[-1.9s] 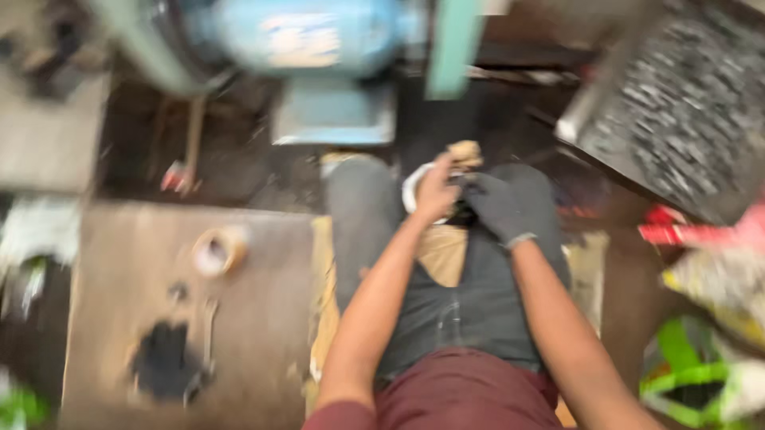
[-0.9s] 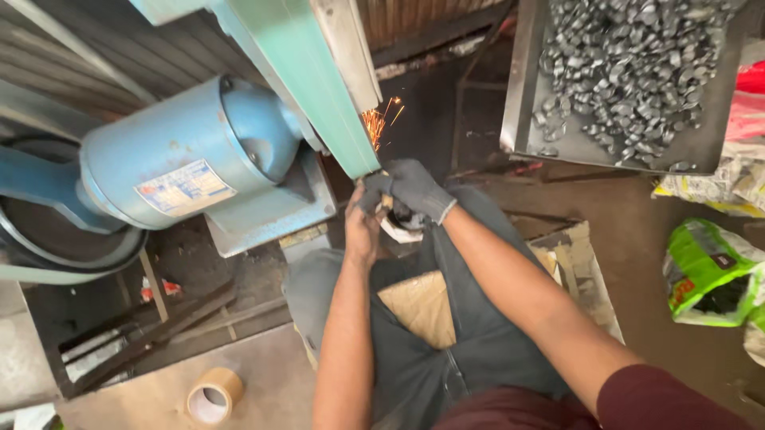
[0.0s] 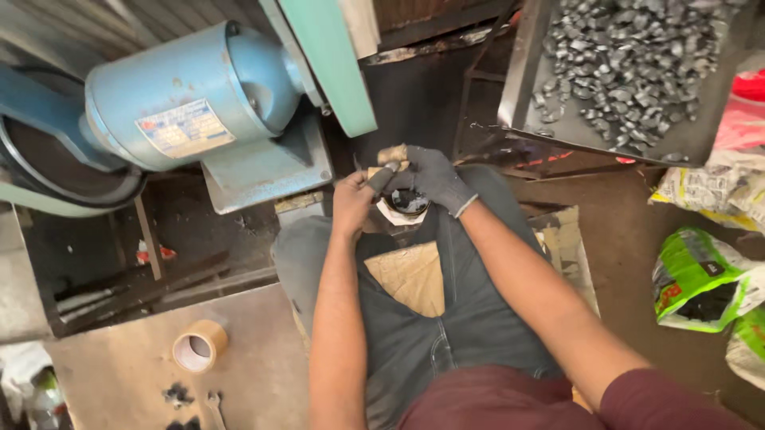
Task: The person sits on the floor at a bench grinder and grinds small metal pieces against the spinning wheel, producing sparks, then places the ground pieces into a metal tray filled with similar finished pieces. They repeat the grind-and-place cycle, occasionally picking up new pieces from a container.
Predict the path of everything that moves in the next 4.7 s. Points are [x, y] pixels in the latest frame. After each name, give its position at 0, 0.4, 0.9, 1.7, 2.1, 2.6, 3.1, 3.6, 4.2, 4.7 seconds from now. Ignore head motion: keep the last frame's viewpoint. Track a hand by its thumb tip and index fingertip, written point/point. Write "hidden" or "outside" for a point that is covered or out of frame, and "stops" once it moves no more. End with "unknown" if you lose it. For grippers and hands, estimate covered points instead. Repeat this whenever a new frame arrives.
small metal piece: [393, 166] [376, 139] [384, 160] [374, 136] [379, 136] hidden hidden hidden hidden hidden
small metal piece: hidden hidden hidden hidden hidden hidden [520, 99] [382, 167] [373, 140] [386, 162]
left hand: [371, 183]/[373, 179] [359, 163]/[371, 150] [369, 179]/[366, 160] [362, 163]/[358, 157] [363, 155]/[374, 148] [362, 172]/[370, 162] [403, 182]/[404, 159] [370, 188]/[366, 152] [354, 164]/[363, 148] [367, 176]/[373, 177]
right hand: [390, 181]/[387, 159] [390, 130]/[384, 133] [390, 182]/[396, 172] [381, 152]/[379, 139] [393, 134]/[390, 131] [421, 137]/[421, 124] [513, 112]/[531, 106] [394, 185]/[395, 177] [370, 143]/[366, 144] [391, 168]/[384, 151]

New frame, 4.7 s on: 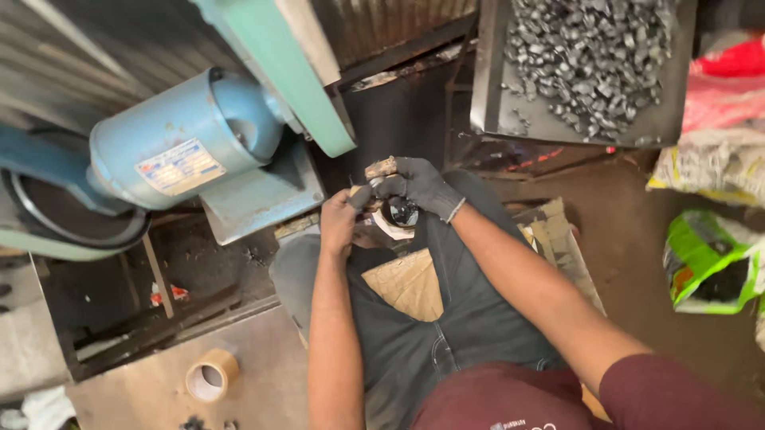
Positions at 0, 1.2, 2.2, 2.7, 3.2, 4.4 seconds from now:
small metal piece: [375, 183] [355, 164] [365, 154] hidden hidden hidden
small metal piece: hidden hidden hidden hidden [413, 167] [360, 160]
left hand: [360, 198]/[366, 199] [349, 183]/[346, 179] [350, 180]/[363, 163] [375, 204]/[372, 190] [399, 193]/[390, 174] [351, 186]/[359, 169]
right hand: [379, 187]/[370, 172] [358, 173]/[358, 154] [369, 138]/[367, 136] [477, 104]/[476, 94] [426, 154]/[420, 147] [361, 171]/[364, 176]

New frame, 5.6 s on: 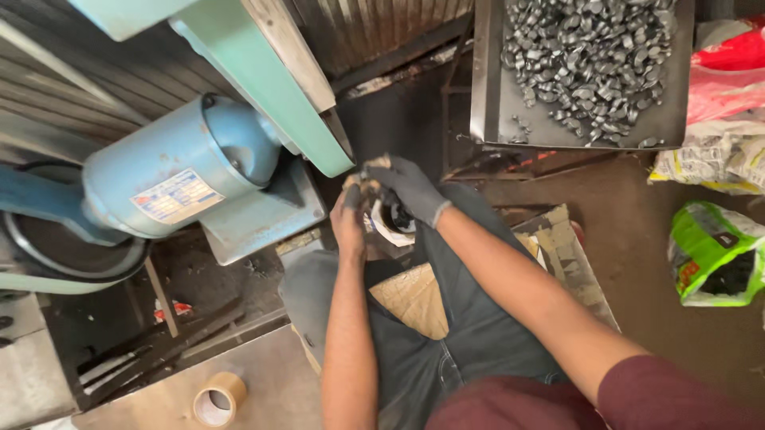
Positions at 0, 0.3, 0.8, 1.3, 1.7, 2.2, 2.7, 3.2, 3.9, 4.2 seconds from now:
small metal piece: hidden hidden hidden hidden hidden hidden hidden [375, 205] [367, 171] [363, 183]
left hand: [351, 196]/[357, 182] [349, 194]/[358, 174] [353, 210]/[349, 193] [352, 199]/[349, 192] [357, 199]/[358, 187] [346, 201]/[357, 176] [397, 220]/[392, 200] [377, 212]/[362, 193] [355, 196]/[356, 177] [357, 209]/[356, 196]
right hand: [374, 172]/[367, 172] [372, 159]/[365, 159] [375, 202]/[377, 202] [361, 188]/[362, 181] [375, 191]/[376, 173] [369, 154]/[364, 152] [510, 115]/[513, 104] [390, 222]/[381, 217] [359, 180]/[359, 177] [374, 202]/[377, 181]

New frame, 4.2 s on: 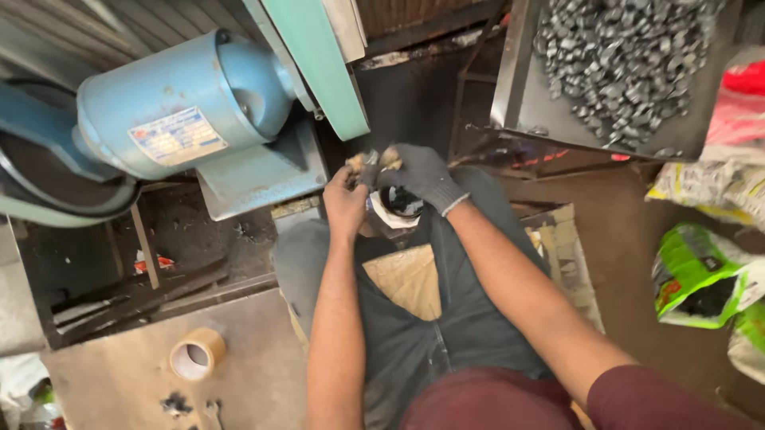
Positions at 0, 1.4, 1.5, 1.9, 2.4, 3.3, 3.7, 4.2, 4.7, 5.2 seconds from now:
small metal piece: [372, 156] [361, 147] [360, 149] [370, 151] [375, 138] hidden hidden hidden hidden hidden
small metal piece: hidden hidden hidden hidden hidden hidden [391, 175] [365, 166] [371, 143] [376, 146]
left hand: [361, 183]/[362, 169] [353, 171]/[347, 159] [353, 166]/[348, 157] [354, 172]/[351, 156] [353, 165]/[368, 147] [409, 191]/[406, 170] [384, 188]/[377, 171] [360, 178]/[359, 174] [351, 167]/[361, 150] [362, 165]/[370, 150]
right hand: [380, 178]/[386, 157] [371, 159]/[369, 159] [368, 156]/[367, 161] [379, 158]/[376, 144] [381, 119]/[376, 120] [509, 93]/[523, 80] [407, 191]/[397, 184] [377, 190]/[377, 191] [362, 150]/[367, 152] [372, 158]/[372, 158]

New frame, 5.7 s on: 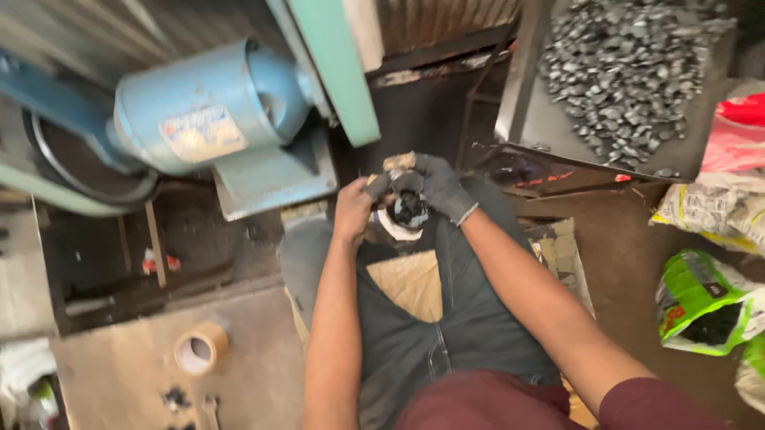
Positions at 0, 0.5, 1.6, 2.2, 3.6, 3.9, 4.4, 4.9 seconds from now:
small metal piece: [394, 173] [383, 148] [380, 150] [385, 150] hidden hidden hidden hidden
small metal piece: hidden hidden hidden hidden hidden [384, 193] [389, 184] [383, 150]
left hand: [379, 187]/[380, 190] [363, 172]/[379, 158] [366, 174]/[361, 161] [365, 174]/[376, 159] [435, 189]/[432, 156] [390, 191]/[355, 162] [398, 183]/[377, 154] [369, 173]/[371, 155]
right hand: [395, 180]/[390, 165] [393, 139]/[388, 137] [383, 167]/[383, 157] [393, 142]/[389, 136] unknown

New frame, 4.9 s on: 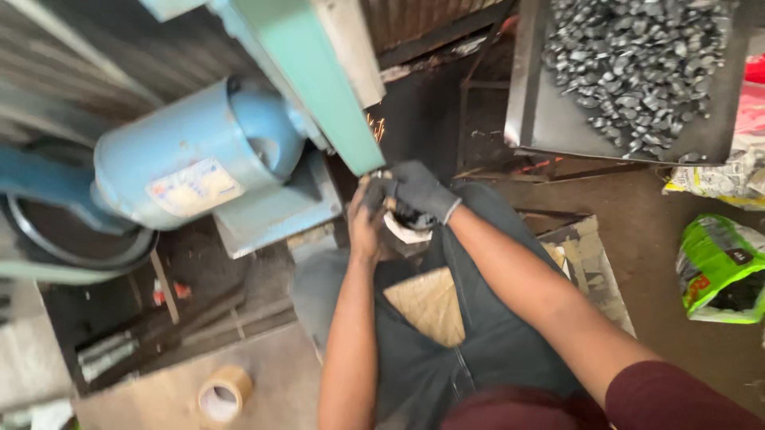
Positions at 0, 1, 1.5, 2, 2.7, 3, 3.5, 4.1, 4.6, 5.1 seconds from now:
small metal piece: [384, 173] [386, 191] [380, 170] [392, 198] [376, 180] [383, 192] [377, 172] hidden hidden hidden
small metal piece: hidden hidden hidden hidden hidden hidden hidden hidden [396, 213] [374, 202]
left hand: [372, 199]/[371, 179] [378, 209]/[376, 200] [363, 197]/[374, 178] [376, 212]/[372, 196] [365, 203]/[362, 191] [369, 199]/[373, 194] [360, 206]/[375, 186] [424, 244]/[420, 219] [387, 225]/[384, 207] [361, 224]/[359, 207]
right hand: [379, 182]/[379, 182] [393, 207]/[390, 185] [392, 166]/[384, 164] [399, 212]/[395, 196] [381, 194]/[387, 186] [392, 198]/[393, 179] [391, 164]/[388, 158] [558, 107]/[568, 94] [417, 233]/[417, 226] [386, 224]/[387, 218]

